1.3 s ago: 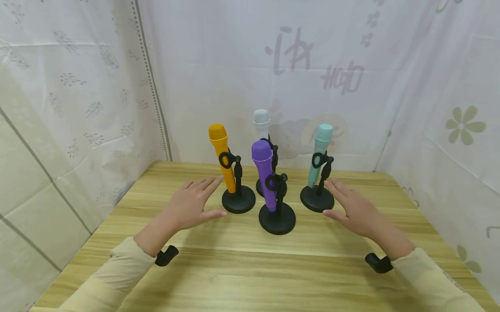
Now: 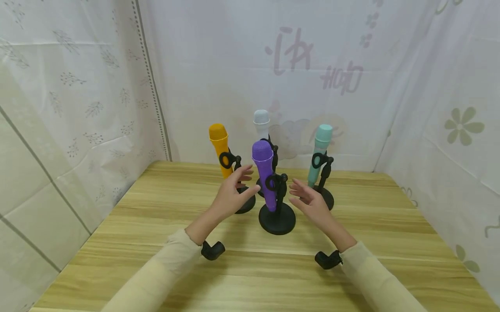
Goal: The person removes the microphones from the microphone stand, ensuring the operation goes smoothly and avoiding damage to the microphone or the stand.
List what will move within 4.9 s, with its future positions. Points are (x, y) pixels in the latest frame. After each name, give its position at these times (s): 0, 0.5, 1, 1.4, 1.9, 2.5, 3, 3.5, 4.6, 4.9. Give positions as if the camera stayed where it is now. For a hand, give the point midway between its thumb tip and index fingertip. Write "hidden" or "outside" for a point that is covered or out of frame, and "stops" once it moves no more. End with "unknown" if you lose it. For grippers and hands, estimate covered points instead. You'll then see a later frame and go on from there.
purple microphone: (266, 176) (266, 176) (266, 176) (266, 176) (266, 177) (263, 181) (259, 186) (256, 190) stops
black microphone stand: (279, 204) (279, 204) (279, 204) (279, 204) (278, 207) (276, 213) (272, 219) stops
left hand: (250, 177) (257, 169) (260, 167) (260, 167) (260, 168) (256, 171) (251, 177) (249, 182) stops
right hand: (287, 189) (280, 186) (276, 187) (275, 188) (275, 190) (272, 197) (269, 205) (266, 207) stops

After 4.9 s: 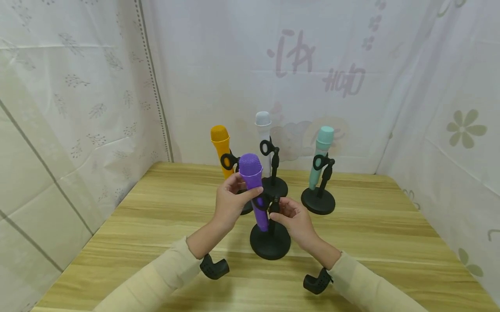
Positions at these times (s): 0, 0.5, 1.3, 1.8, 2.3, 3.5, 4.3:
purple microphone: (256, 192) (256, 191) (253, 187) (250, 185) (240, 177) (231, 198) (217, 215)
left hand: (251, 182) (250, 182) (246, 177) (241, 171) (231, 163) (223, 179) (211, 192)

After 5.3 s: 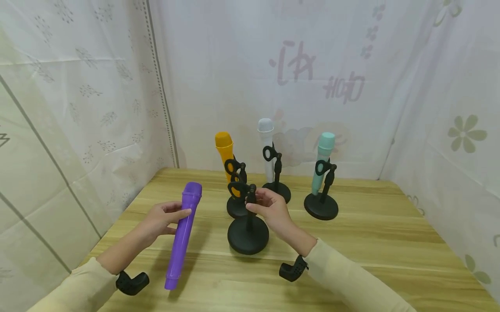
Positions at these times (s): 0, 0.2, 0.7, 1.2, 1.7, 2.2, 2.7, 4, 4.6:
purple microphone: (183, 233) (173, 237) (150, 244) (136, 251) (130, 252) (133, 255) (133, 256) (135, 259) (136, 260)
black microphone stand: (250, 218) (242, 213) (224, 202) (209, 196) (202, 191) (197, 186) (200, 186) stops
left hand: (182, 210) (174, 213) (150, 219) (141, 226) (137, 231) (137, 235) (138, 238) (142, 242) (138, 236)
right hand: (241, 201) (234, 197) (214, 186) (196, 179) (188, 173) (184, 167) (187, 168) (188, 173) (189, 173)

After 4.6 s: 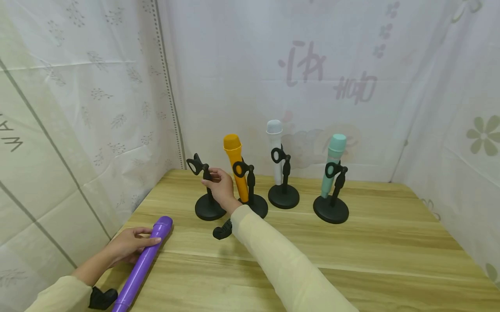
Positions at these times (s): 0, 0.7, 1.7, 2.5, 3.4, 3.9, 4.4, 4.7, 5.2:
left hand: (147, 238) (146, 237) (145, 235) (144, 216) (176, 196) (199, 187) (214, 172) (218, 166) (225, 156)
right hand: (197, 175) (198, 175) (202, 179) (211, 188) (233, 194) (244, 193) (251, 193) (251, 189) (250, 182)

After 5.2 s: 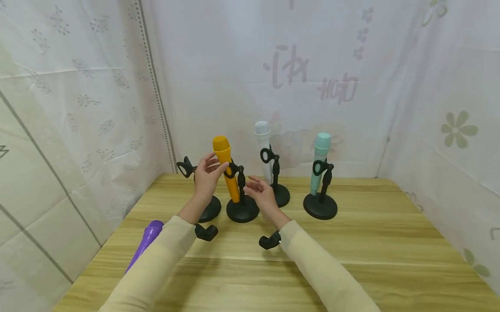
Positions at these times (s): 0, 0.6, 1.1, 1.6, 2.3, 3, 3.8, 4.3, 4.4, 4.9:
orange microphone: (227, 169) (228, 169) (227, 169) (228, 169) (235, 168) (245, 173) (260, 187) (266, 195) (267, 196) (267, 199)
black microphone stand: (242, 193) (242, 193) (242, 193) (242, 193) (249, 195) (260, 202) (274, 219) (279, 227) (279, 228) (279, 232)
left hand: (215, 157) (219, 154) (220, 154) (220, 154) (227, 153) (239, 158) (255, 173) (261, 182) (262, 183) (263, 187)
right hand: (241, 182) (236, 177) (234, 177) (234, 176) (241, 177) (253, 185) (268, 202) (273, 210) (273, 212) (273, 215)

